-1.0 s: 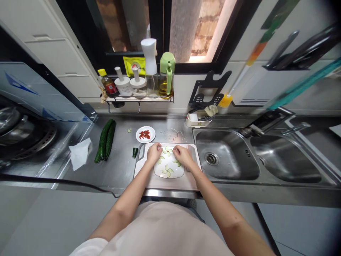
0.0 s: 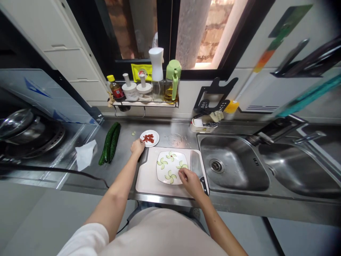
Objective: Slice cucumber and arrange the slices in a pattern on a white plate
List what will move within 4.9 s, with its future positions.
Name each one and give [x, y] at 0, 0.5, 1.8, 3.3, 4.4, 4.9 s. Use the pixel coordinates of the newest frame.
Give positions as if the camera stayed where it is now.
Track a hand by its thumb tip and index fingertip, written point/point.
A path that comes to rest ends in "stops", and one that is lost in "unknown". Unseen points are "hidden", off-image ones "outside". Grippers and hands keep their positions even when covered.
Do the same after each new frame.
small red chili piece: hidden hidden [158, 142] [174, 156] [182, 165] [181, 166]
left hand: [144, 143]/[143, 142] [145, 142]/[144, 141] [158, 141]/[157, 140] [174, 158]/[173, 155] [179, 167]/[181, 165] [180, 166]/[180, 164]
right hand: [180, 173]/[179, 175] [181, 173]/[180, 175] [178, 166]/[177, 168] [185, 162]/[183, 163] [184, 166]/[184, 167] [184, 166]/[183, 167]

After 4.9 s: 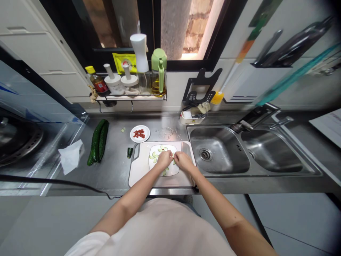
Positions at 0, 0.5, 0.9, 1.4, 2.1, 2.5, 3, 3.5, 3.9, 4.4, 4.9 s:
left hand: [172, 157]/[172, 156] [171, 157]/[172, 156] [171, 157]/[172, 155] [172, 157]/[172, 156] [172, 157]/[172, 156] [172, 158]/[171, 156] [171, 157]/[171, 155] [172, 158]/[172, 156] [171, 157]/[171, 155] [165, 155]/[165, 153] [142, 143]/[142, 142]

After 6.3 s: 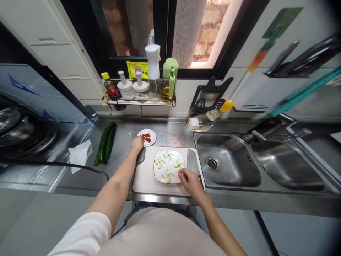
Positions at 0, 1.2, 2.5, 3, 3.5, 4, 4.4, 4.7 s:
small red chili piece: hidden [155, 142] [162, 146] [164, 146] [166, 152] [167, 158] [168, 169] [167, 172]
left hand: [143, 140]/[143, 140] [155, 141]/[154, 141] [163, 145]/[162, 148] [165, 147]/[163, 149] [167, 152]/[164, 154] [168, 159]/[166, 161] [168, 169]/[167, 171] [166, 172]/[166, 172]
right hand: [180, 173]/[179, 176] [174, 152]/[172, 152] [165, 145]/[164, 146] [167, 146]/[166, 147] [168, 152]/[167, 153] [170, 159]/[169, 160] [171, 169]/[170, 171] [170, 172]/[170, 175]

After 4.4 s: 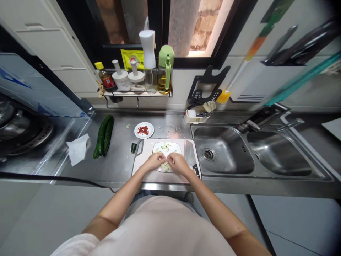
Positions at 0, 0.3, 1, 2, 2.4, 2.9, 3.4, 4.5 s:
left hand: [166, 159]/[165, 161] [164, 162]/[164, 162] [164, 163]/[163, 164] [164, 163]/[163, 164] [164, 163]/[163, 163] [164, 163]/[163, 164] [164, 162]/[164, 163] [148, 143]/[148, 143]

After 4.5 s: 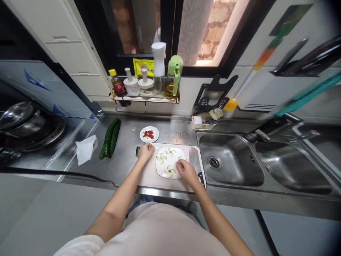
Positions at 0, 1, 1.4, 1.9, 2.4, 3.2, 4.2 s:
small red chili piece: hidden hidden hidden [152, 135] [162, 136] [167, 144] [167, 146]
left hand: [153, 147]/[152, 148] [143, 134]/[145, 132] [143, 133]/[143, 133] [153, 132]/[153, 132] [164, 136]/[163, 135] [167, 141]/[169, 138] [166, 146]/[165, 147]
right hand: [178, 164]/[176, 166] [184, 164]/[182, 165] [184, 164]/[182, 165] [179, 162]/[178, 164] [174, 146]/[172, 147] [169, 143]/[170, 146] [169, 147]/[168, 148]

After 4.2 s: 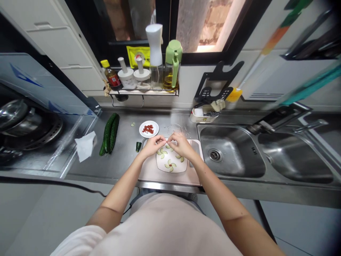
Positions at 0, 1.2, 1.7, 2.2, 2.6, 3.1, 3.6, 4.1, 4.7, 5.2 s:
small red chili piece: [167, 142] [162, 151] [162, 151] [162, 151] [162, 152] [162, 151] [162, 151] [161, 152] [161, 152] hidden
left hand: [166, 142]/[165, 142] [160, 151]/[160, 150] [160, 151]/[160, 150] [160, 151]/[160, 150] [160, 151]/[160, 151] [159, 150]/[159, 149] [160, 151]/[160, 150] [159, 150]/[159, 149] [161, 151]/[160, 150] [162, 149]/[164, 147]
right hand: [169, 142]/[168, 143] [165, 152]/[164, 153] [164, 151]/[164, 153] [164, 151]/[164, 153] [164, 152]/[164, 152] [165, 151]/[165, 151] [165, 151]/[165, 152] [166, 150]/[166, 150] [164, 154]/[163, 154] [173, 150]/[171, 147]

